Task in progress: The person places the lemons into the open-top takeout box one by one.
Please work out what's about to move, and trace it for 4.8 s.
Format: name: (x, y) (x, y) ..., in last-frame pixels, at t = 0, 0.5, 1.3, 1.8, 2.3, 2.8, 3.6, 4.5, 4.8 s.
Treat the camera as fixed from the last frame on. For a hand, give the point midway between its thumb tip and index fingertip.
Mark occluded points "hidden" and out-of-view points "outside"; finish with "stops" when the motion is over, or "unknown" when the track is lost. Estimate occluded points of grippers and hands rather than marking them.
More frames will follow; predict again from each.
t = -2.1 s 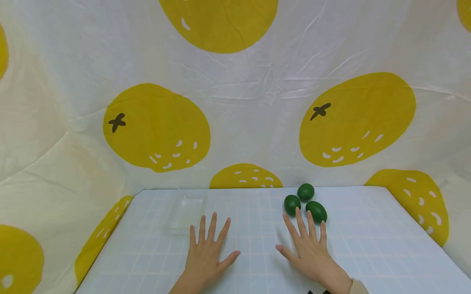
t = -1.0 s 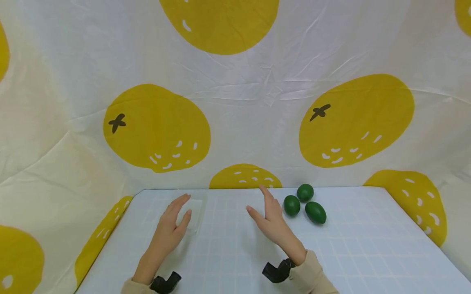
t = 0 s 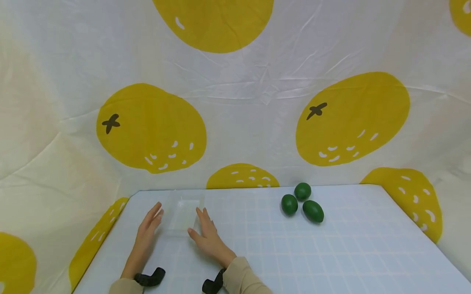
clear plastic takeout box: (183, 213) (186, 214) (194, 213) (200, 214) (211, 215) (222, 216) (242, 218) (248, 219) (248, 219)
left hand: (158, 211) (166, 215) (173, 216) (181, 216) (191, 217) (204, 218) (226, 220) (231, 222) (230, 225)
right hand: (190, 220) (192, 221) (200, 221) (209, 222) (221, 222) (234, 223) (257, 226) (277, 217) (281, 202)

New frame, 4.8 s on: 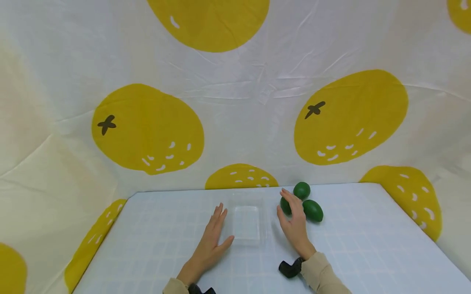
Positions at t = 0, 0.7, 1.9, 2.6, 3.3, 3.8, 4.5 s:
green lemon: (288, 204) (286, 205) (277, 197) (244, 199) (240, 209) stops
right hand: (280, 202) (280, 204) (274, 196) (237, 199) (235, 209) (235, 209) (242, 202)

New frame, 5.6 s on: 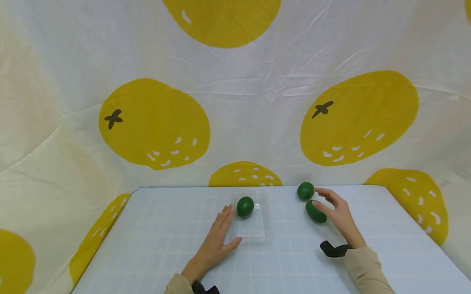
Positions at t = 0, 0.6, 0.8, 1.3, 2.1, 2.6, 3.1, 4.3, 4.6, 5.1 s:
green lemon: (316, 212) (317, 210) (317, 211) (316, 210) (315, 204) (303, 196) (283, 193) (259, 207) (259, 208) (259, 214)
right hand: (316, 197) (316, 209) (316, 210) (313, 212) (312, 205) (301, 197) (281, 195) (254, 211) (255, 213) (254, 218)

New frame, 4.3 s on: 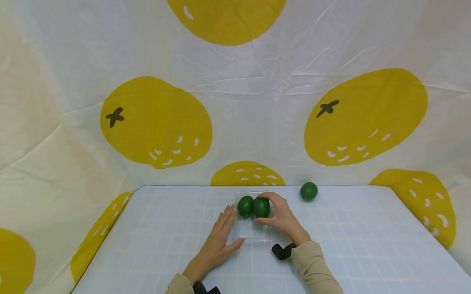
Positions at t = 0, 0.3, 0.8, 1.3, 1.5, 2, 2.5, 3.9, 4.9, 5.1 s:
green lemon: (261, 207) (262, 209) (261, 214) (261, 216) stops
right hand: (256, 212) (257, 213) (257, 219) (257, 222) (256, 220) (257, 213) (278, 194) (305, 195) stops

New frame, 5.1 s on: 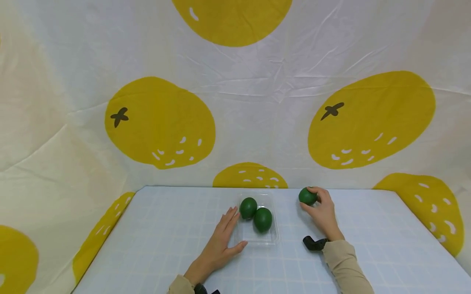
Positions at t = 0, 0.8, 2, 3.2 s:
green lemon: (308, 197) (290, 188) (249, 226) (248, 229)
right hand: (305, 198) (287, 191) (245, 233) (247, 236)

